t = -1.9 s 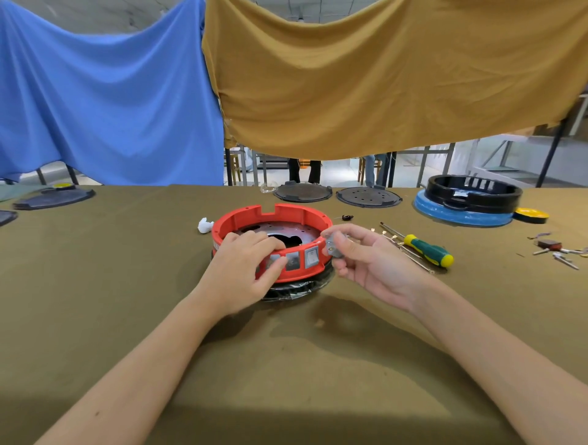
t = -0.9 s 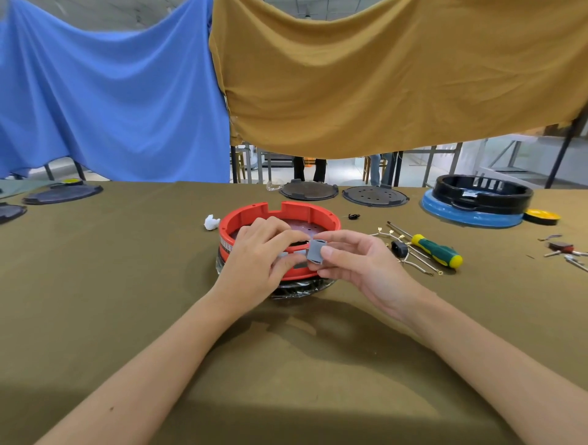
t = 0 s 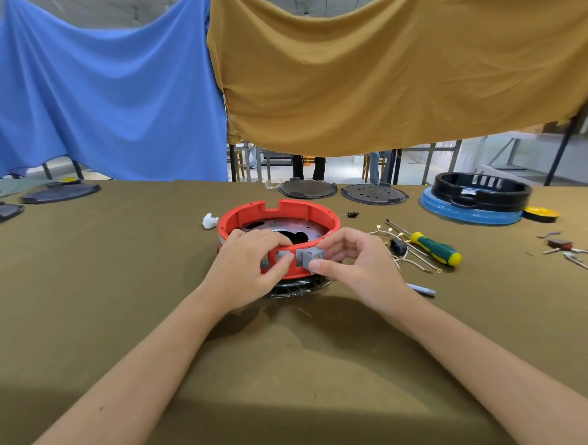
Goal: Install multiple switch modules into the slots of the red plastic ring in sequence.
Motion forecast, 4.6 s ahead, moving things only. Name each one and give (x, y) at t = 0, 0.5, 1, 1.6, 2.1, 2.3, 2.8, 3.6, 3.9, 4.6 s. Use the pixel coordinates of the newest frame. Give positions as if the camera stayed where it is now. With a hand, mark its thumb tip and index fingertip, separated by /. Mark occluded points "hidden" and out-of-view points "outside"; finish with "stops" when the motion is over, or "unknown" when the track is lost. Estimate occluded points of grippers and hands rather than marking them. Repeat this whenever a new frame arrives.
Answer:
left hand: (291, 254)/(291, 249) (302, 255)/(301, 245) (304, 256)/(303, 243) (302, 260)/(298, 256) (304, 256)/(301, 251) (303, 255)/(298, 256) (301, 254)/(296, 257) (295, 266)/(296, 248) (297, 267)/(296, 250) (302, 256)/(296, 255)
right hand: (309, 265)/(318, 250) (305, 264)/(315, 253) (315, 257)/(315, 255) (319, 253)/(317, 254) (315, 249)/(311, 236) (314, 249)/(311, 236) (314, 248)/(310, 235) (317, 254)/(312, 240) (313, 265)/(311, 242) (308, 251)/(311, 245)

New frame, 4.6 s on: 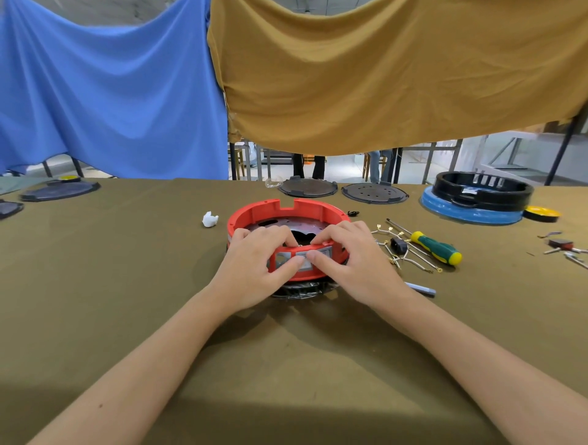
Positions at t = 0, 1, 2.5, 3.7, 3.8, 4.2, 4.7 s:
gray rocker switch: (304, 261) (319, 254) stops
gray rocker switch: hidden (367, 247) (369, 247) (324, 246) (323, 248) (313, 241) (316, 242)
left hand: (302, 255)/(296, 254) (294, 245)/(291, 249) (284, 244)/(292, 244) (311, 255)/(309, 236) (310, 256)/(310, 238) (300, 251)/(302, 237) (302, 247)/(302, 247)
right hand: (308, 250)/(311, 244) (367, 246)/(373, 243) (389, 241)/(379, 230) (313, 267)/(319, 235) (310, 268)/(318, 235) (317, 248)/(314, 227) (323, 254)/(317, 230)

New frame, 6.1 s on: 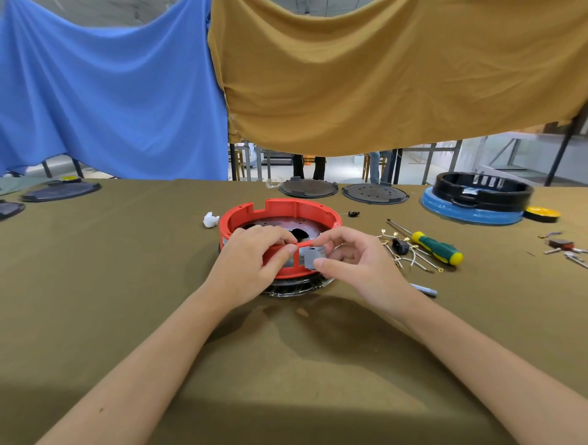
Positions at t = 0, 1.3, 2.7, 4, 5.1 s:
left hand: (292, 245)/(296, 244) (306, 255)/(301, 250) (299, 261)/(297, 252) (303, 252)/(296, 252) (291, 246)/(292, 244)
right hand: (315, 263)/(315, 247) (317, 253)/(311, 238) (315, 259)/(311, 244) (347, 222)/(335, 216) (372, 209)/(350, 210)

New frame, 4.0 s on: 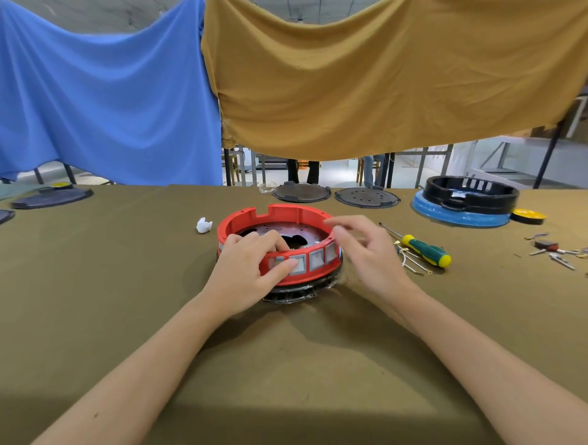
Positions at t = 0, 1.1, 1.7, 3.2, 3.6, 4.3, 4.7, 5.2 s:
gray rocker switch: hidden (350, 223) (315, 255) (301, 260) stops
left hand: (294, 257)/(287, 256) (282, 251)/(283, 249) (309, 265)/(308, 242) (290, 260)/(291, 256) (298, 261)/(292, 257) (294, 255)/(290, 259) stops
right hand: (337, 227)/(325, 221) (361, 214)/(340, 214) (318, 238)/(302, 244) (293, 269)/(307, 258) (309, 258)/(306, 255) (304, 255)/(300, 242) (306, 253)/(301, 241) (308, 252)/(301, 242)

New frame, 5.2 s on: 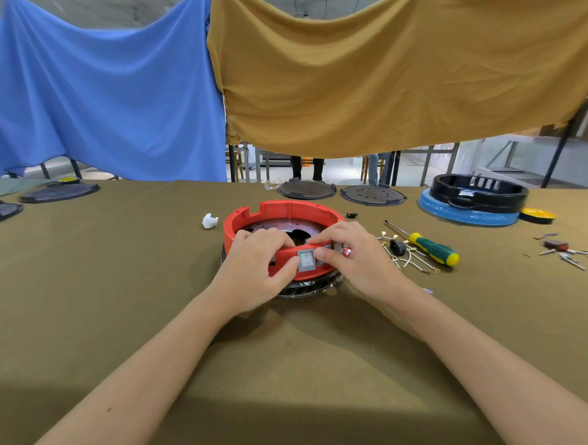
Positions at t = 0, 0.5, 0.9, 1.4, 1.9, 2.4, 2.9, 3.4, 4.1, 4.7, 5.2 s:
gray rocker switch: (307, 261) (305, 259) (305, 258) (305, 259) (250, 256) stops
left hand: (298, 255)/(295, 256) (298, 265)/(295, 252) (299, 262)/(295, 252) (299, 254)/(293, 254) (291, 252)/(281, 256) (294, 249)/(282, 251) (286, 248)/(281, 252) (293, 250)/(275, 252) (277, 250)/(277, 247) (271, 251)/(274, 249) (261, 247)/(270, 244)
right hand: (315, 248)/(308, 238) (315, 261)/(309, 239) (314, 256)/(309, 242) (317, 248)/(308, 238) (319, 246)/(313, 235) (318, 247)/(314, 239) (327, 243)/(319, 237) (325, 245)/(320, 241) (310, 253)/(318, 247) (313, 250)/(321, 245) (322, 249)/(322, 246)

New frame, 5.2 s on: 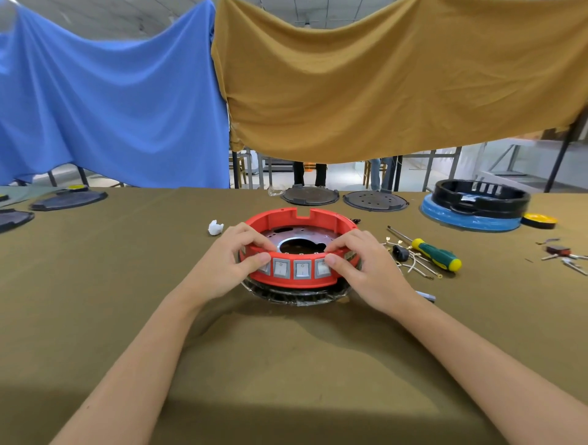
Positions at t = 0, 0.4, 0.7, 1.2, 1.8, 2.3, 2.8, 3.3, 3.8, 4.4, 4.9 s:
red plastic ring housing: (299, 252) (300, 251) (299, 251) (297, 253) (295, 258) (297, 283) (302, 297) stops
black power socket: (400, 253) (400, 253) (395, 247) (388, 237) (380, 227) (370, 224) (347, 214) (313, 217) (311, 222) (295, 222) (307, 218)
left hand: (267, 254)/(275, 251) (281, 259)/(279, 252) (276, 254)/(277, 256) (285, 251)/(280, 261) (253, 247)/(257, 221) (244, 252)/(257, 229) (257, 245)/(265, 235) (280, 227)/(291, 232) (303, 218)/(309, 219) (288, 213)/(290, 222) (286, 225)/(296, 225)
right hand: (327, 255)/(327, 253) (327, 255)/(326, 249) (356, 227)/(345, 225) (394, 253)/(393, 240) (392, 225)/(380, 219) (375, 224)/(363, 220) (349, 208)/(341, 215) (313, 206)/(308, 218) (310, 208)/(305, 220) (300, 218)/(295, 216) (317, 213)/(308, 210)

